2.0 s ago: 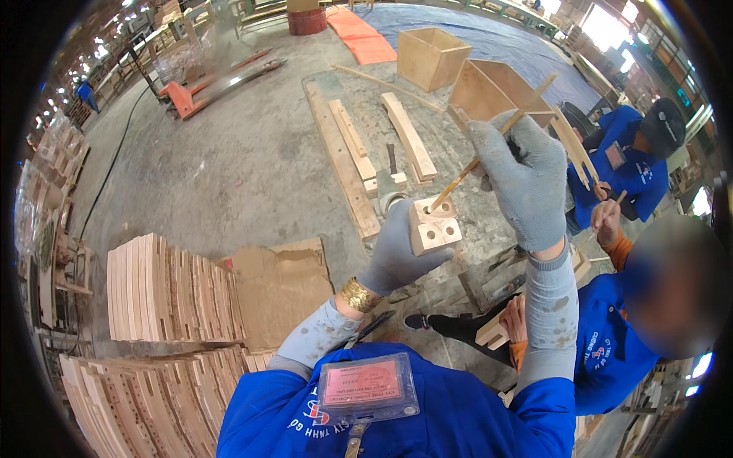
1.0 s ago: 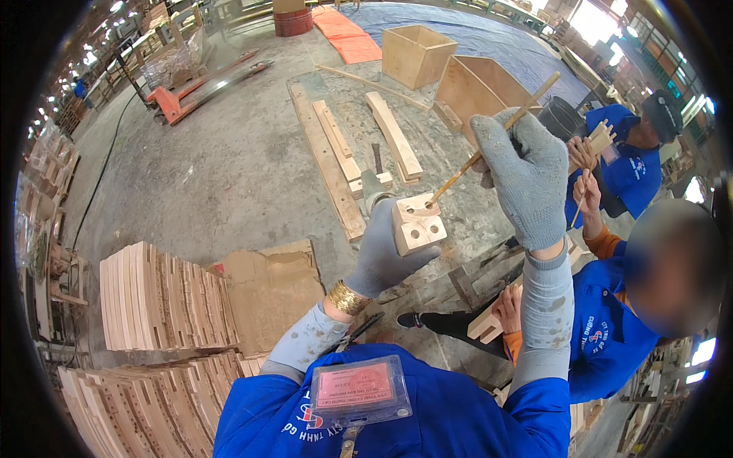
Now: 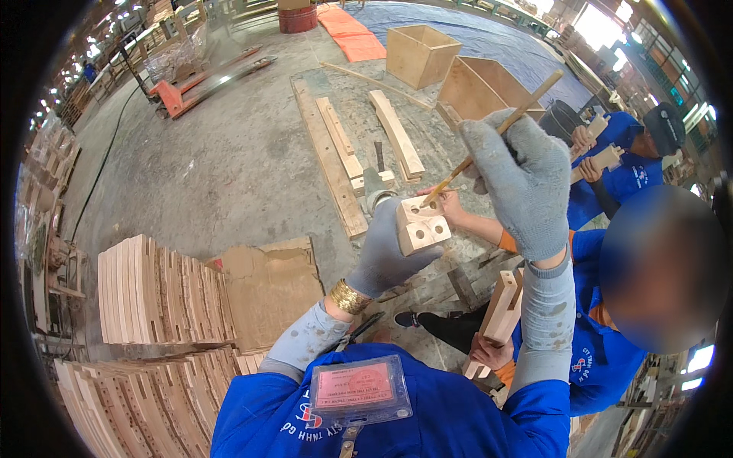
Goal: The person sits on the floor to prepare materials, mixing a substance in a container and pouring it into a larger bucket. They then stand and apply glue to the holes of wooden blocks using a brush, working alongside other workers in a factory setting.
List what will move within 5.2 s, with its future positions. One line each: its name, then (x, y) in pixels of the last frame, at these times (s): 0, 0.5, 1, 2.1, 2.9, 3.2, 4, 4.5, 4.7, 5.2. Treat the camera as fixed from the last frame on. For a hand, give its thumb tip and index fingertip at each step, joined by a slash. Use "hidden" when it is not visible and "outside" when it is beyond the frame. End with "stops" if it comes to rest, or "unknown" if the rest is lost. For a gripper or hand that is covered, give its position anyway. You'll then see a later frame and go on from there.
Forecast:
thin wooden glue stick: (493, 137) (460, 145) (482, 154) (419, 229) (433, 205) (413, 214) (407, 220) (379, 225) (414, 217) (451, 224)
bundle of drilled wooden pieces: (421, 223) (425, 224) (430, 225) (310, 259) (342, 250) (343, 254) (337, 256) (335, 255) (332, 255) (326, 253)
left hand: (436, 249)/(416, 205) (442, 251)/(422, 206) (439, 249)/(420, 203) (343, 271)/(311, 246) (363, 265)/(326, 239) (360, 269)/(324, 242) (361, 270)/(321, 243) (358, 269)/(318, 242) stops
right hand: (469, 138)/(474, 136) (430, 158)/(453, 168) (464, 162)/(466, 158) (418, 225)/(414, 227) (421, 194)/(418, 196) (389, 220)/(396, 215) (380, 229)/(380, 219) (355, 248)/(364, 239) (388, 221)/(387, 215) (426, 217)/(422, 212)

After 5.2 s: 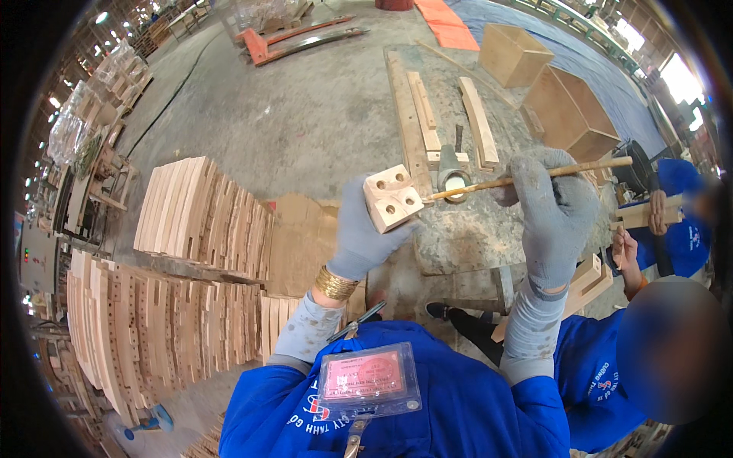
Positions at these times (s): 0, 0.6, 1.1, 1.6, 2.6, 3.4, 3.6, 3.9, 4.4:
thin wooden glue stick: (527, 179) (525, 193) (537, 222) (505, 209) (510, 171) (472, 214) (459, 221) (468, 212) (524, 195)
bundle of drilled wooden pieces: (393, 198) (399, 205) (394, 209) (430, 194) (370, 174) (363, 195) (360, 195) (362, 195) (376, 185)
left hand: (416, 225)/(385, 185) (419, 229)/(386, 187) (411, 232)/(381, 189) (454, 235)/(442, 166) (357, 193)/(394, 171) (331, 173)/(346, 169) (328, 172)/(340, 172) (334, 174)/(343, 173) (341, 165)/(355, 163)
right hand: (507, 164)/(502, 163) (484, 200)/(486, 192) (521, 225)/(513, 203) (471, 233)/(497, 192) (495, 166)/(487, 164) (481, 216)/(475, 213) (474, 227)/(466, 222) (485, 218)/(478, 211) (522, 192)/(524, 189)

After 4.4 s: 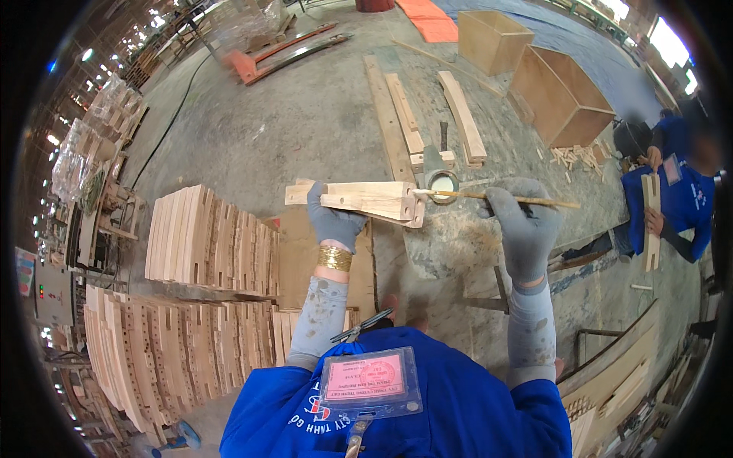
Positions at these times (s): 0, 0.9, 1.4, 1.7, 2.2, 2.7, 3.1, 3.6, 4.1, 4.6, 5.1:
thin wooden glue stick: (495, 197) (488, 204) (491, 217) (484, 223) (504, 214) (483, 208) (482, 210) (482, 212) (473, 186) (471, 205) (487, 200)
bundle of drilled wooden pieces: (355, 199) (349, 208) (345, 209) (346, 210) (343, 207) (344, 206) (342, 204) (342, 202) (333, 193) (334, 188) (353, 180)
left hand: (317, 185)/(334, 179) (310, 190)/(330, 183) (305, 191)/(328, 183) (306, 191)/(328, 183) (300, 190)/(322, 183) (298, 190)/(321, 182) (294, 188)/(317, 180) (292, 187)/(315, 178) (289, 183)/(306, 178) (291, 178)/(306, 174) (315, 168)/(331, 165)
right hand: (492, 194)/(495, 190) (480, 199)/(479, 195) (486, 211)/(488, 207) (464, 222)/(469, 217) (504, 205)/(501, 203) (472, 205)/(470, 200) (474, 213)/(472, 207) (473, 219)/(476, 213) (468, 187)/(469, 187) (465, 202)/(462, 202) (506, 195)/(487, 201)

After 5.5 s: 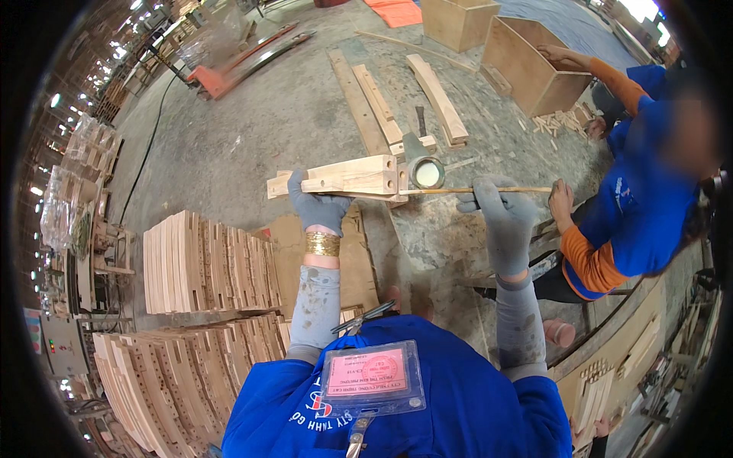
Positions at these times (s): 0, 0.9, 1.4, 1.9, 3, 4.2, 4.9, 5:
thin wooden glue stick: (476, 190) (576, 203) (569, 194) (549, 169) (523, 174) (593, 88) (574, 69) (570, 67)
bundle of drilled wooden pieces: (340, 180) (406, 122) (520, 110) (526, 154) stops
pair of curved drilled wooden pieces: (439, 100) (439, 100) (439, 100) (443, 93) (432, 109) (502, 112) (514, 122) (515, 121)
left hand: (298, 170)/(320, 161) (396, 130)/(403, 128) (521, 147)/(490, 122) (447, 132)/(473, 118) (424, 139)/(456, 141) (515, 147)/(502, 92) (523, 167)/(510, 100) (523, 166)/(508, 98)
right hand: (481, 183)/(472, 183) (576, 226)/(578, 206) (560, 206)/(560, 190) (539, 181)/(542, 159) (515, 188)/(516, 171) (611, 81)/(596, 78) (554, 75)/(551, 64) (549, 74)/(545, 64)

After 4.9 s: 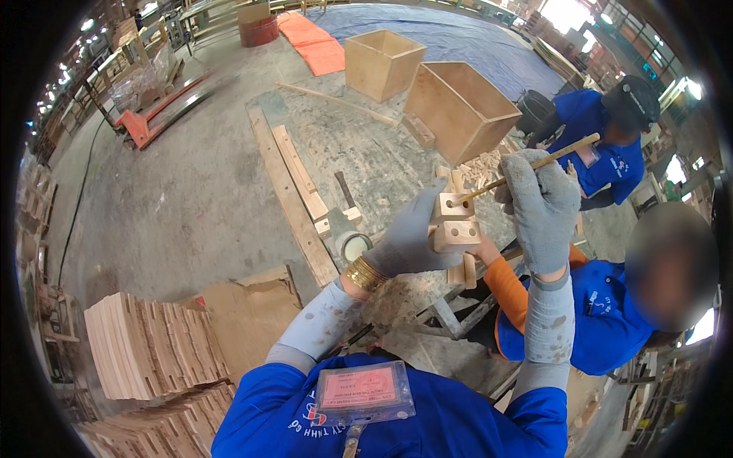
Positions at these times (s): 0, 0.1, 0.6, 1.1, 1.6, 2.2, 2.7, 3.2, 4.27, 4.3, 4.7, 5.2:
thin wooden glue stick: (529, 167) (525, 165) (494, 160) (549, 155) (494, 209) (508, 178) (493, 186) (448, 229) (387, 276) (387, 277) (427, 221) (434, 185)
pair of curved drilled wooden pieces: (454, 222) (454, 222) (453, 220) (457, 217) (469, 204) (469, 213) (467, 212) (355, 272) (322, 293) (322, 293) (341, 280) (367, 275)
left hand: (459, 252)/(445, 183) (459, 252)/(443, 182) (458, 249)/(446, 184) (462, 250)/(448, 184) (467, 234)/(446, 172) (455, 237)/(461, 207) (468, 242)/(453, 180) (384, 300)/(362, 243) (354, 307)/(319, 266) (355, 307)/(319, 266) (377, 300)/(338, 260) (401, 292)/(361, 244)
right hand: (506, 175)/(503, 161) (500, 174)/(497, 161) (471, 163)/(473, 164) (531, 148)/(522, 149) (456, 221)/(489, 196) (480, 184)/(501, 165) (480, 192)/(479, 175) (436, 228)/(434, 234) (393, 272)/(383, 269) (393, 272)/(383, 270) (442, 216)/(434, 223) (394, 205)/(409, 201)

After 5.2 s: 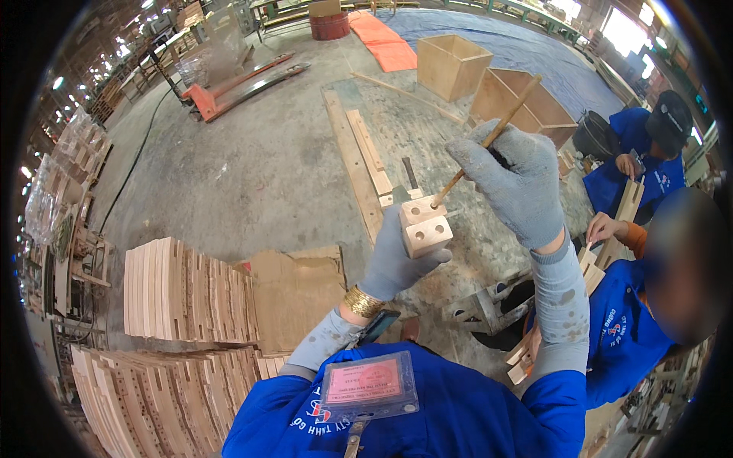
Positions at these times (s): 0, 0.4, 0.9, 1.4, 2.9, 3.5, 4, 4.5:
thin wooden glue stick: (487, 141) (469, 138) (498, 128) (436, 145) (519, 152) (438, 227) (447, 241) (517, 171)
pair of curved drilled wooden pieces: (425, 226) (425, 225) (422, 225) (425, 230) (426, 230) (377, 240) (380, 236) (416, 228)
left hand: (451, 256)/(421, 207) (451, 254)/(422, 205) (452, 256)/(419, 206) (449, 258)/(425, 216) (452, 262)/(420, 209) (416, 264)/(383, 228) (417, 263)/(386, 225) (441, 257)/(408, 211)
right hand: (455, 150)/(467, 154) (439, 161)/(465, 167) (462, 134)/(470, 140) (420, 181)/(417, 174) (500, 171)/(480, 158) (420, 220)/(428, 224) (452, 235)/(443, 238) (514, 149)/(502, 158)

